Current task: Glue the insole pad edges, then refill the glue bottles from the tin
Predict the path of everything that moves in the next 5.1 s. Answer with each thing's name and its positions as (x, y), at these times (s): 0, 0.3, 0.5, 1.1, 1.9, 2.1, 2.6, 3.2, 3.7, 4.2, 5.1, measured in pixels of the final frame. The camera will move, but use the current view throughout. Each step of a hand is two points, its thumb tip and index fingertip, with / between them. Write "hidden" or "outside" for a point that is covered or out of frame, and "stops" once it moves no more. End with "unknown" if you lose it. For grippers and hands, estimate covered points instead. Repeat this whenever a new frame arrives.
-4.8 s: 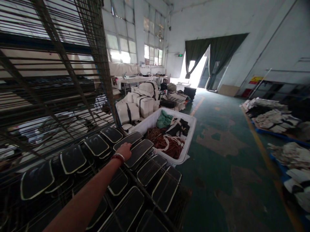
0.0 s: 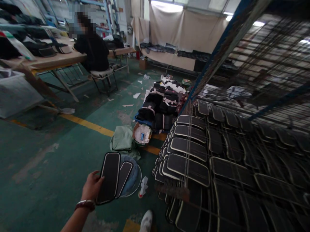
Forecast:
black insole pad with white edge: (109, 177) (149, 195) outside hidden hidden hidden hidden hidden hidden hidden outside
left hand: (103, 177)/(100, 173) (141, 196)/(141, 180) outside unknown

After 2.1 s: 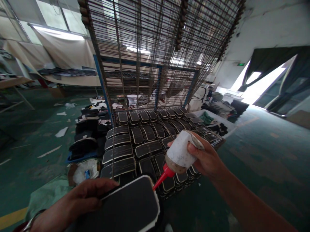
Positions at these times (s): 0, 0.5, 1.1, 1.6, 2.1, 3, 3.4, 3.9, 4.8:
black insole pad with white edge: (124, 209) (120, 204) (126, 186) (120, 190) (112, 198) (111, 177) (113, 174) (115, 171) (108, 166)
glue bottle with red nozzle: (181, 153) (186, 160) (187, 150) (177, 163) (164, 181) (166, 176) (166, 178) (161, 184) (206, 158)
left hand: (103, 204)/(120, 189) (99, 200)/(114, 183) (112, 198)/(116, 173) (110, 195)/(117, 174) (107, 190)/(113, 174) (101, 180)/(96, 173) unknown
right hand: (188, 145)/(181, 136) (196, 149)/(188, 139) (197, 143)/(193, 142) (186, 156)/(181, 150) (175, 172)/(171, 162) (175, 171)/(173, 159) (177, 176)/(177, 161) (170, 184)/(172, 166) (209, 153)/(202, 150)

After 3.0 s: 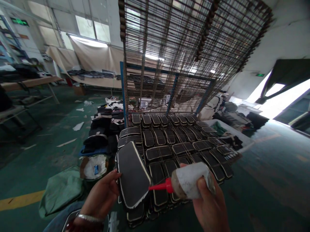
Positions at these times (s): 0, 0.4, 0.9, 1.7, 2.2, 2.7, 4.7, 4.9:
black insole pad with white edge: (132, 174) (133, 172) (134, 169) (128, 164) (148, 169) (134, 176) hidden (141, 192)
glue bottle with red nozzle: (189, 182) (189, 183) (185, 188) (228, 170) (199, 178) (166, 187) (200, 159) (198, 163)
right hand: (200, 178)/(195, 166) (202, 183)/(199, 169) (197, 190)/(194, 173) (233, 166)/(223, 162) unknown

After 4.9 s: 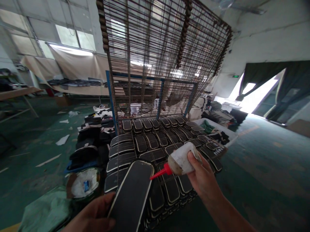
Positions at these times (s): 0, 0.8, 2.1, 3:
black insole pad with white edge: (131, 197) (123, 199) (130, 187) (145, 187)
glue bottle with red nozzle: (182, 160) (172, 179) (170, 169) hidden
left hand: (117, 225)/(128, 187) (118, 206)/(129, 187) (125, 188)/(127, 175) (138, 194)/(143, 178)
right hand: (189, 152)/(186, 149) (180, 172)/(175, 163) (176, 161)/(172, 160) unknown

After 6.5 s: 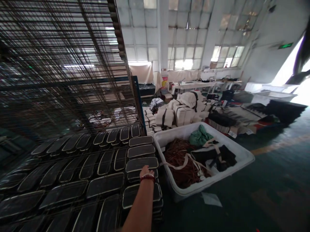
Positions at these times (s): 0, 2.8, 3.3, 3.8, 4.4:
left hand: (146, 161)/(147, 162) outside outside unknown

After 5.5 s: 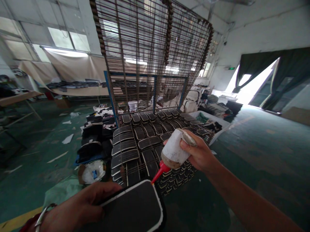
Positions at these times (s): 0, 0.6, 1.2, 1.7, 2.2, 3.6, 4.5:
black insole pad with white edge: (127, 211) (123, 204) (124, 182) (120, 180) (113, 189) (102, 183) (103, 181)
glue bottle with red nozzle: (175, 150) (181, 155) (180, 143) (172, 147) (161, 162) (157, 170) (155, 170)
left hand: (102, 222)/(128, 196) (102, 213)/(124, 186) (113, 194)/(120, 173) (112, 187)/(121, 168) (108, 186)/(115, 168) (93, 189)/(95, 177) (95, 188)/(94, 175)
right hand: (180, 143)/(176, 135) (187, 147)/(180, 137) (187, 136)/(185, 134) (177, 140)/(175, 139) (168, 153)/(165, 149) (164, 165)/(165, 152) (160, 170)/(164, 156)

